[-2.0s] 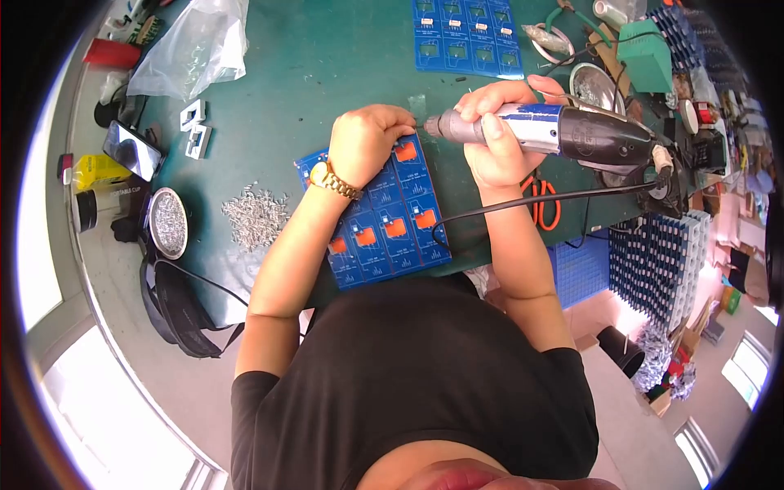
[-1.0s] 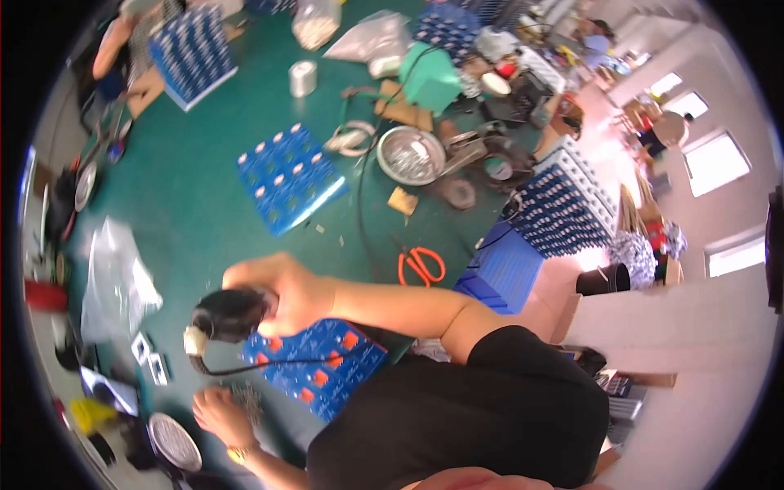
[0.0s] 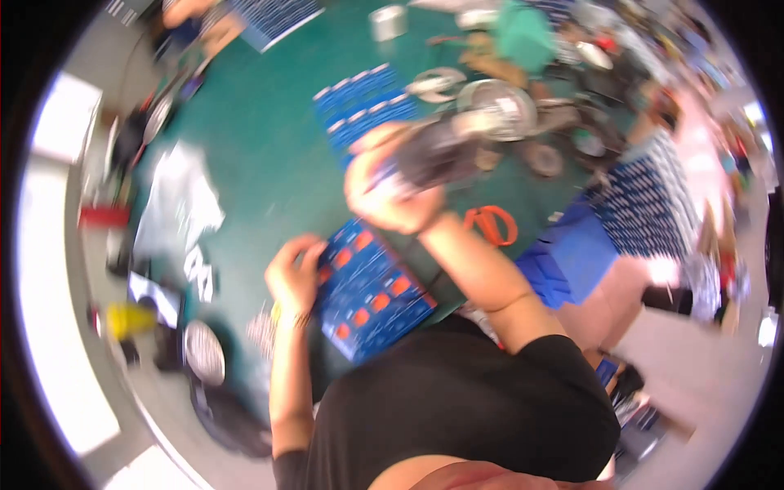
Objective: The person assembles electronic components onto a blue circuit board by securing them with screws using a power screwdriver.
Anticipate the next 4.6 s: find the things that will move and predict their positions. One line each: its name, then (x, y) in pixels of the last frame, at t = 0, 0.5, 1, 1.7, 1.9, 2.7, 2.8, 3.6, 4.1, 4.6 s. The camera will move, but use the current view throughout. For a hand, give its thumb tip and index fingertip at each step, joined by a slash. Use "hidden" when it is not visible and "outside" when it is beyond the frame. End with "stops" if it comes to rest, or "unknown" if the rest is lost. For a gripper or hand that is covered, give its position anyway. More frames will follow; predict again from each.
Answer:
blue, silver and black power screwdriver: (419, 159) (408, 167) (393, 176) (390, 187) (385, 192) (315, 192) (319, 187) (472, 267) (462, 262) (470, 241)
small silver screw: hidden hidden hidden hidden hidden hidden hidden hidden (271, 289) (381, 241)
left hand: (316, 249)/(313, 246) (344, 227)/(338, 224) (342, 232)/(337, 230) (340, 238)/(338, 230) (338, 237)/(337, 231) (274, 319)/(265, 318) (274, 316)/(267, 316) (273, 313)/(267, 315) (271, 295)/(268, 291) (374, 241)/(372, 236)
right hand: (360, 197)/(356, 163) (360, 192)/(370, 137) (344, 208)/(351, 153) (342, 220)/(347, 171) (338, 220)/(342, 169) (309, 238)/(279, 205) (310, 235)/(282, 199) (458, 286)/(472, 237) (435, 277)/(455, 222) (425, 245)/(460, 196)

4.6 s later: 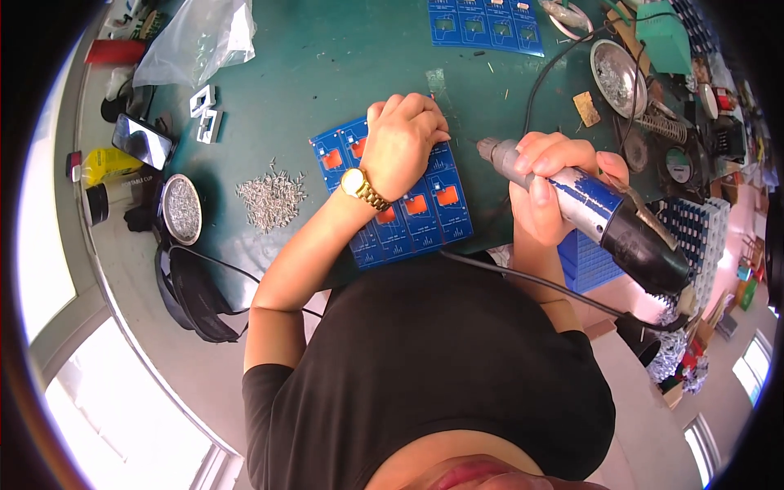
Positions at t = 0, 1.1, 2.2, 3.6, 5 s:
blue, silver and black power screwdriver: (590, 206) (566, 184) (525, 130) (567, 168) (489, 161)
left hand: (440, 136)/(441, 129) (443, 142)/(441, 134) (291, 171)/(279, 169) (417, 143)/(413, 135) (294, 154)/(284, 138)
right hand: (532, 177)/(609, 154) (508, 171)/(576, 128) (460, 131)/(517, 70) (518, 152)/(582, 103) (423, 159)/(462, 102)

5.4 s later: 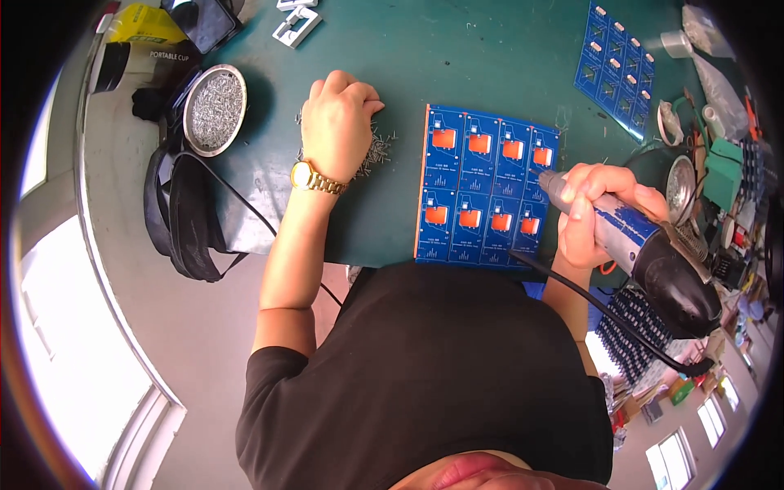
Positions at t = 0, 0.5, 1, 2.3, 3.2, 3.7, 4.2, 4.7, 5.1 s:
blue, silver and black power screwdriver: (625, 236) (670, 292) (652, 293) (642, 264) (645, 265) (637, 265) (628, 247) (622, 231) (642, 234)
left hand: (376, 103)/(370, 98) (390, 136)/(388, 127) (437, 133)/(440, 129) (508, 160)/(515, 155) (506, 167)/(510, 157) (506, 166)/(512, 156) (441, 109)/(435, 87) (386, 104)/(378, 94) (389, 109)/(388, 103)
right hand: (576, 196)/(651, 184) (653, 283)/(710, 265) (625, 270)/(684, 250) (602, 228)/(666, 219) (606, 226)/(672, 217) (590, 231)/(661, 223) (564, 208)/(636, 190) (560, 205)/(629, 180) (592, 202)/(657, 179)

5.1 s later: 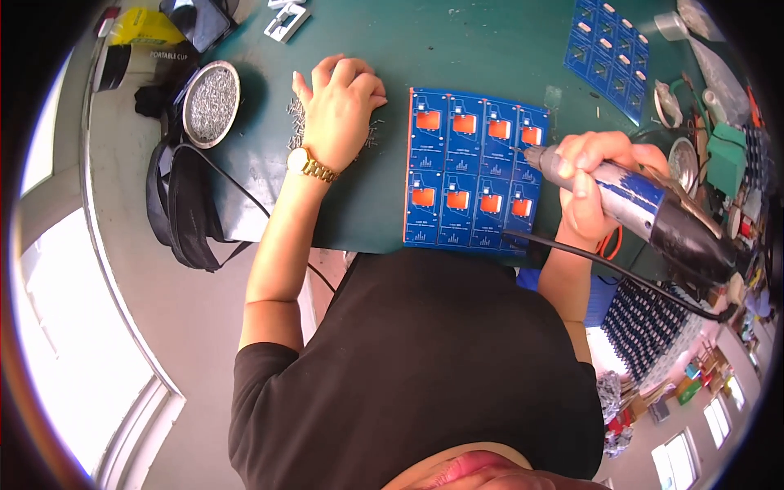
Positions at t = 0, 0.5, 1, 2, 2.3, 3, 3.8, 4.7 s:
blue, silver and black power screwdriver: (635, 205) (622, 258) (623, 255) (622, 239) (626, 237) (610, 224) (615, 201) (612, 221)
left hand: (377, 97)/(376, 92) (455, 119)/(457, 113) (351, 91)/(337, 83) (481, 143)/(481, 133) (482, 141)/(482, 130) (476, 149)/(479, 139) (478, 146)/(479, 135) (380, 128)/(374, 124)
right hand: (578, 173)/(646, 146) (565, 221)/(638, 205) (577, 217)/(647, 204) (569, 201)/(645, 181) (571, 197)/(644, 179) (550, 187)/(623, 159) (555, 171)/(645, 144) (562, 190)/(663, 164)

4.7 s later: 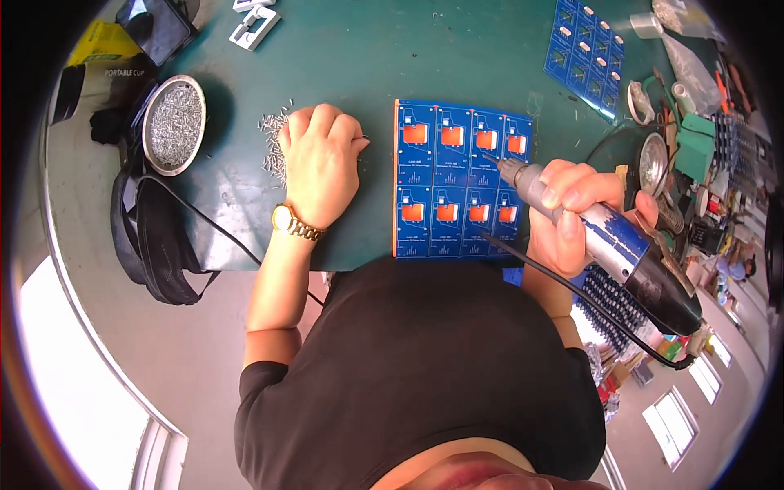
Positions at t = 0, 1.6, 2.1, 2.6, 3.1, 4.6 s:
blue, silver and black power screwdriver: (610, 241) (605, 221) (596, 214) (608, 215) (624, 240) (610, 232)
small silver screw: hidden hidden (444, 151) (463, 140) (459, 138) (456, 141)
left hand: (361, 140)/(356, 136) (350, 135)/(352, 125) (432, 150)/(433, 149) (451, 142)/(460, 137) (448, 135)/(448, 127) (444, 139)/(446, 133)
right hand: (563, 212)/(656, 190) (544, 207)/(640, 176) (528, 196)/(627, 165) (548, 184)/(633, 159) (585, 213)/(649, 197) (571, 210)/(630, 183)

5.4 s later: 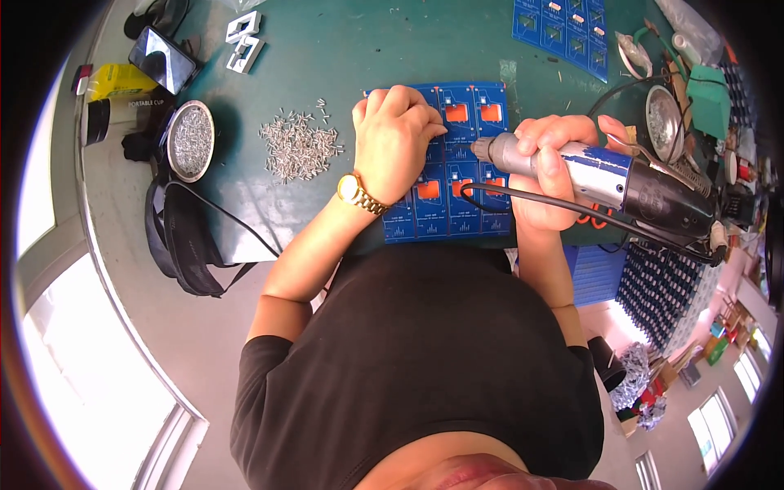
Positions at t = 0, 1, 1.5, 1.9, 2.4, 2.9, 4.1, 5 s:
blue, silver and black power screwdriver: (600, 175) (575, 166) (539, 146) (521, 136) (526, 163) (581, 154) (579, 172) (545, 162)
small silver screw: hidden hidden hidden hidden hidden (426, 135) (402, 119) (424, 138)
left hand: (435, 127)/(433, 122) (439, 134)/(436, 127) (347, 132)/(331, 107) (333, 121)/(325, 115) (400, 126)/(392, 121) (419, 137)/(415, 127) (391, 117)/(393, 114) (413, 141)/(411, 134)
right hand: (545, 151)/(609, 114) (503, 158)/(583, 97) (457, 132)/(514, 70) (444, 136)/(499, 79) (458, 137)/(489, 91) (517, 145)/(592, 88) (510, 157)/(585, 100) (480, 159)/(553, 96)

